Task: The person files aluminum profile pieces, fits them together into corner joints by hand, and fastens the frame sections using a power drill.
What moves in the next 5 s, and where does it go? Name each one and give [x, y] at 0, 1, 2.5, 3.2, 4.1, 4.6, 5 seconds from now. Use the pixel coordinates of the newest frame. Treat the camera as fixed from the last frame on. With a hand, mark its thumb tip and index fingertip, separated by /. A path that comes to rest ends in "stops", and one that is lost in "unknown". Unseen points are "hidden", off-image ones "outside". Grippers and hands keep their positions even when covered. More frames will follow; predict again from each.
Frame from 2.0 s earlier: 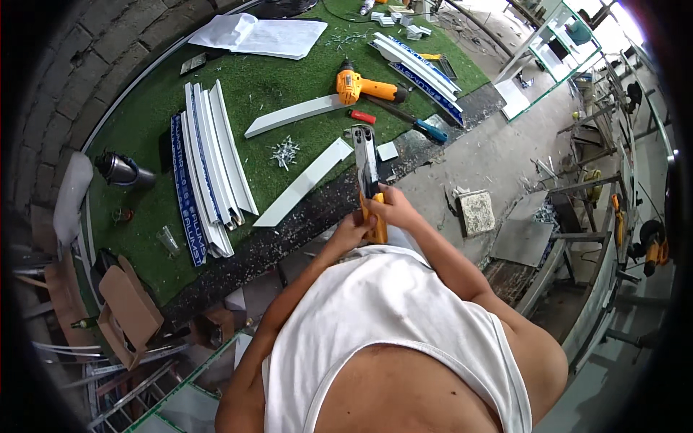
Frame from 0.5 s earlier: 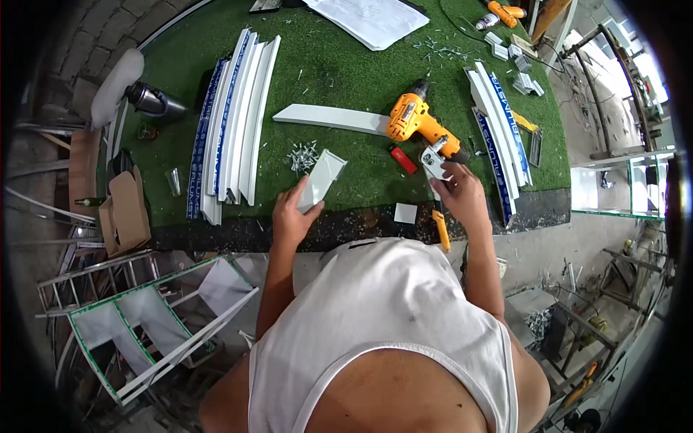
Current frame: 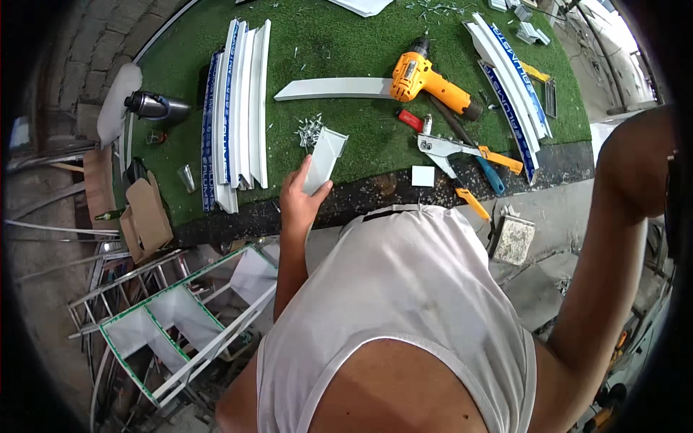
short white aluminum profile with corner bracket: [317, 175] [316, 175] [329, 177] [285, 204] [273, 218] [274, 225] [269, 187]
left hand: [327, 188]/[310, 161] [326, 184]/[306, 159] [345, 181]/[322, 150] [297, 203]/[272, 190] [281, 208]/[257, 199] [257, 228]/[264, 207] [242, 183]/[244, 162]
right hand: [526, 112]/[520, 78] [500, 112]/[509, 83] [374, 126]/[373, 121] [378, 149]/[368, 136] [284, 120]/[268, 119] [297, 143]/[283, 133] [478, 132]/[475, 119]

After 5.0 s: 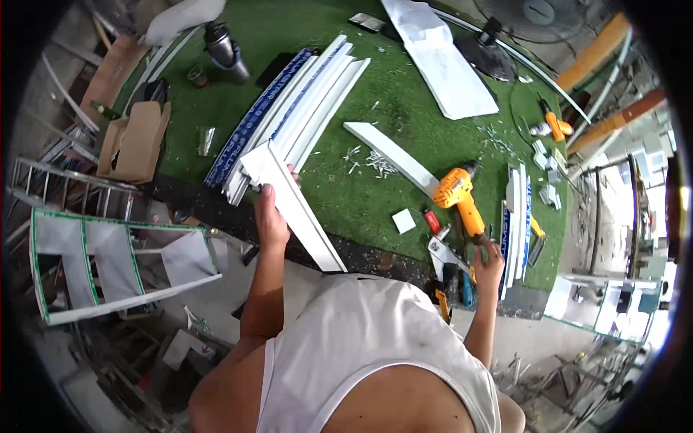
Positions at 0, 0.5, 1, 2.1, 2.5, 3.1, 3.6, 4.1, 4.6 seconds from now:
short white aluminum profile with corner bracket: [297, 210] [308, 201] [314, 212] [356, 250] [336, 235] [337, 236] [336, 232] [352, 241] [356, 245]
orange cordless drill: [458, 194] [457, 192] [456, 193] [475, 204] [362, 273] [358, 271] [342, 260] [340, 270] [343, 272]
left hand: [277, 191]/[283, 171] [288, 182]/[278, 163] [249, 187]/[249, 179] [320, 235]/[304, 228] [325, 234]/[311, 227] [324, 234]/[311, 228] [323, 235]/[311, 229] [326, 239]/[314, 232] [325, 239]/[313, 235]
right hand: [475, 251]/[478, 241] [463, 219]/[472, 206] [459, 224]/[470, 209] [455, 227]/[467, 197] [357, 285]/[359, 258] [353, 282]/[351, 255] [340, 269]/[336, 242] [340, 273]/[339, 244] [345, 273]/[342, 245]

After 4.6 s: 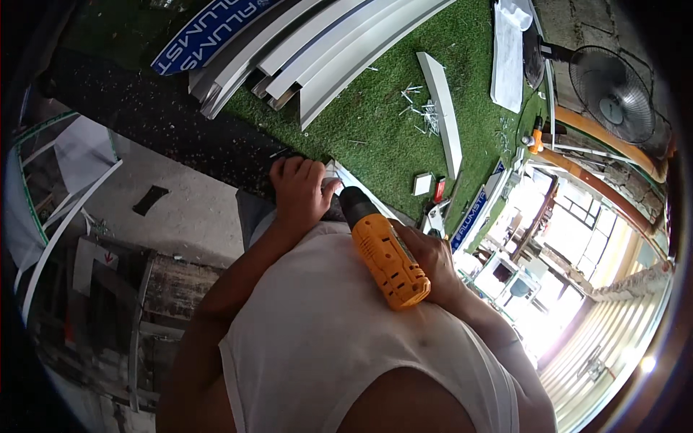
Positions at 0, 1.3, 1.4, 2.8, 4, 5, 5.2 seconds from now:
hand riveter with orange handles: [434, 222] [434, 222] [434, 222] [434, 222] [430, 325] [392, 284] [344, 233]
short white aluminum profile with corner bracket: [366, 195] [366, 195] [366, 195] [371, 217] stops
orange cordless drill: [388, 255] [389, 253] [389, 254] [480, 143] stops
right hand: [392, 259]/[390, 223] [394, 253]/[390, 221] [394, 253]/[391, 220] [467, 164]/[479, 157] [431, 322]/[420, 306] [407, 274]/[411, 262] [356, 200]/[367, 204]

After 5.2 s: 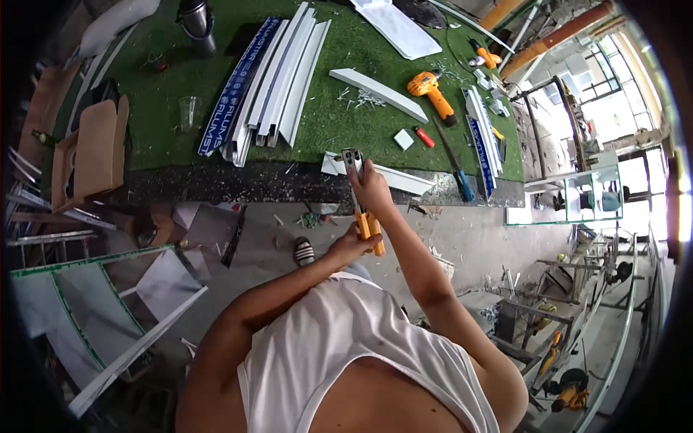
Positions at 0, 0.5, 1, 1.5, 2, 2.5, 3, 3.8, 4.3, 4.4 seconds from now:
left hand: [376, 236]/[372, 230] [380, 237]/[375, 227] [380, 239]/[384, 233] [372, 239]/[376, 241] [381, 249]/[387, 247] [367, 239]/[375, 248] [375, 248]/[377, 255] [373, 249]/[371, 263] [365, 240]/[368, 253] [360, 235]/[367, 248]
right hand: [353, 173]/[365, 174] [348, 175]/[363, 173] [339, 168]/[347, 150] [372, 206]/[375, 182] [357, 205]/[361, 199] [374, 181]/[380, 179] [351, 215]/[356, 198] [357, 206]/[360, 190] [348, 208]/[356, 208] [357, 206]/[367, 202]

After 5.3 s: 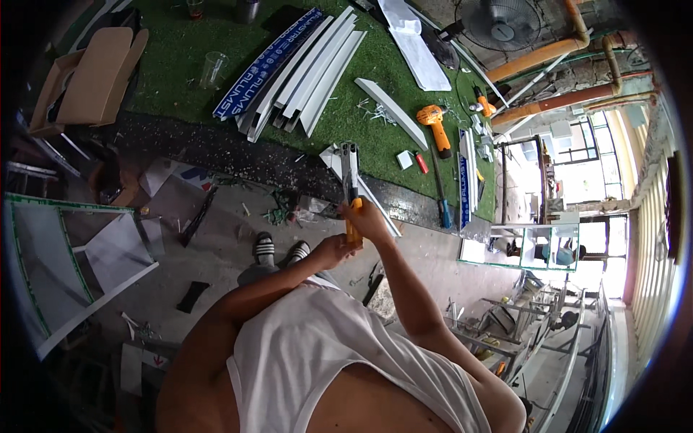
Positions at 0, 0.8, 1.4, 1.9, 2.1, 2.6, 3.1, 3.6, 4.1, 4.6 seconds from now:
hand riveter with orange handles: [352, 193] [348, 193] [348, 195] [342, 188] [366, 193] [420, 174] [435, 150] stops
short white aluminum profile with corner bracket: [363, 189] [363, 189] [363, 189] [363, 189] [363, 189] [367, 192] [387, 158] [404, 112] stops
long white aluminum profile: [262, 63] [262, 63] [262, 63] [262, 63] [262, 63] [262, 63] [262, 63] [262, 63] [260, 39] [390, 167]
blue printed protective film: [262, 63] [262, 63] [262, 63] [262, 63] [262, 63] [262, 63] [262, 63] [262, 63] [261, 43] [390, 171]
left hand: [354, 240]/[352, 249] [356, 244]/[348, 251] [358, 243]/[353, 253] [347, 242]/[339, 245] [334, 234]/[333, 237] [366, 207]/[375, 187] [383, 171]/[388, 152] [332, 80]/[333, 61] [242, 55]/[228, 52] [329, 173]/[317, 163]
right hand: [347, 209]/[353, 211] [339, 207]/[341, 206] [345, 205]/[347, 207] [339, 204]/[339, 209] [368, 203]/[359, 211] [417, 188]/[427, 177] [399, 185]/[407, 169] [407, 155]/[418, 141] [449, 187]/[452, 182] [450, 157]/[450, 149]

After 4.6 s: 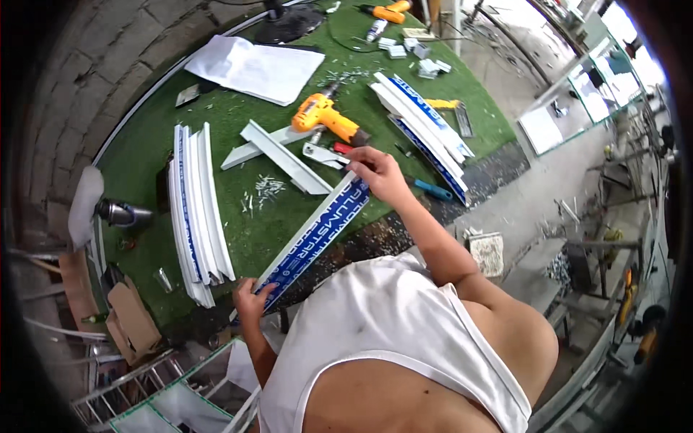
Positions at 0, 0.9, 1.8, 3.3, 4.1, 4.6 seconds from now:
long white aluminum profile: [307, 242] [327, 253] [326, 254] stops
blue printed protective film: [311, 245] [327, 253] [326, 254] [314, 264] [302, 277] [267, 293]
left hand: [271, 286]/[258, 285] [372, 248]/[371, 222] [374, 248]/[372, 222] [377, 239]/[366, 218] [369, 232]/[362, 223] [279, 269]/[291, 269]
right hand: [359, 166]/[353, 154] [404, 205]/[403, 197] [407, 205]/[407, 200] [393, 253]/[392, 250] [379, 272]/[376, 281] [314, 242]/[322, 235]

